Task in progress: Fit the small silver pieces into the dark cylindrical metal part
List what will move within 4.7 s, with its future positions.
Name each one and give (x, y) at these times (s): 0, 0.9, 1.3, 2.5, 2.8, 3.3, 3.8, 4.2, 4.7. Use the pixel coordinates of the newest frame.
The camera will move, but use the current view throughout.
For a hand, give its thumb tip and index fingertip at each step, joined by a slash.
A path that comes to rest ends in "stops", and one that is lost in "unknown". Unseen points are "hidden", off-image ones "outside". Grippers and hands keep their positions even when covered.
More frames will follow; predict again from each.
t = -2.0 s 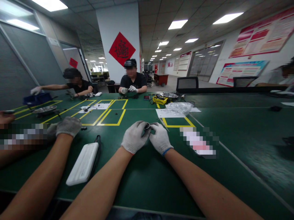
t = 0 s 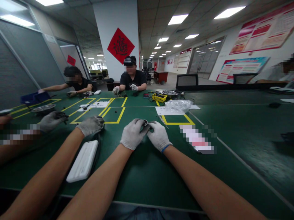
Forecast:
metal cup with thin shaft: (145, 124) (146, 125) (146, 124) (139, 122) (137, 123) (135, 125) (135, 125) (135, 120) (136, 112)
left hand: (148, 126)/(145, 123) (149, 126)/(146, 124) (149, 126)/(146, 124) (139, 124)/(139, 118) (133, 127)/(136, 123) (132, 126)/(134, 122) (135, 128)/(133, 126) (138, 128)/(138, 127) (138, 118)/(137, 116)

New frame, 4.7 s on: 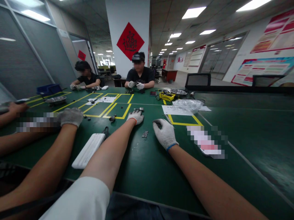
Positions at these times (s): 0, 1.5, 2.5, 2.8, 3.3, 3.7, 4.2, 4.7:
dark cylindrical metal part: (158, 124) (157, 123) (156, 121) (154, 123) (154, 123) (154, 125) (151, 124) (156, 123)
metal cup with thin shaft: (141, 109) (143, 97) (143, 97) (143, 97) (143, 97) (143, 97) (143, 97) hidden
left hand: (142, 116)/(141, 113) (141, 115)/(140, 112) (139, 131)/(147, 131) (144, 131)/(147, 132) (145, 129)/(145, 130) (142, 124)/(143, 125) (142, 119)/(142, 120) (150, 123)/(152, 123)
right hand: (153, 123)/(151, 123) (153, 122)/(152, 120) (151, 123)/(152, 121) (149, 124)/(150, 122) (150, 125)/(150, 123) (150, 126)/(150, 122) (148, 126)/(148, 121) (152, 126)/(150, 121)

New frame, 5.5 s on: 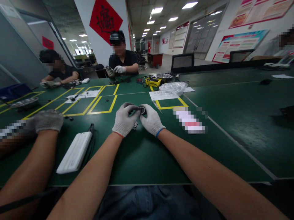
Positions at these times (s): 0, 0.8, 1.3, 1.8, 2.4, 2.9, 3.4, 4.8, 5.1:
left hand: (138, 111)/(139, 110) (139, 111)/(139, 111) (139, 111)/(139, 112) (139, 111)/(140, 112) (139, 121)/(137, 121) (136, 121)/(134, 121) (136, 111)/(138, 110) (141, 115)/(144, 113) (141, 116)/(143, 115)

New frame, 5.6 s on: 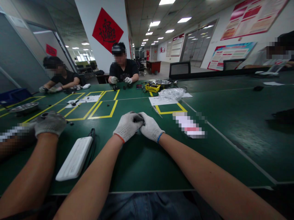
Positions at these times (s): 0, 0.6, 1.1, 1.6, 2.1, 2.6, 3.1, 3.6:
left hand: (141, 122)/(142, 121) (140, 122)/(138, 121) (136, 120)/(134, 123) (135, 127)/(134, 128) (133, 117)/(136, 116) (137, 116)/(138, 115) (139, 117)/(140, 116) (137, 115)/(138, 114)
right hand: (138, 125)/(134, 118) (138, 126)/(133, 119) (141, 122)/(138, 114) (140, 121)/(139, 115) (138, 121)/(137, 117) (138, 120)/(138, 118) (140, 120)/(139, 118) (137, 119)/(139, 117)

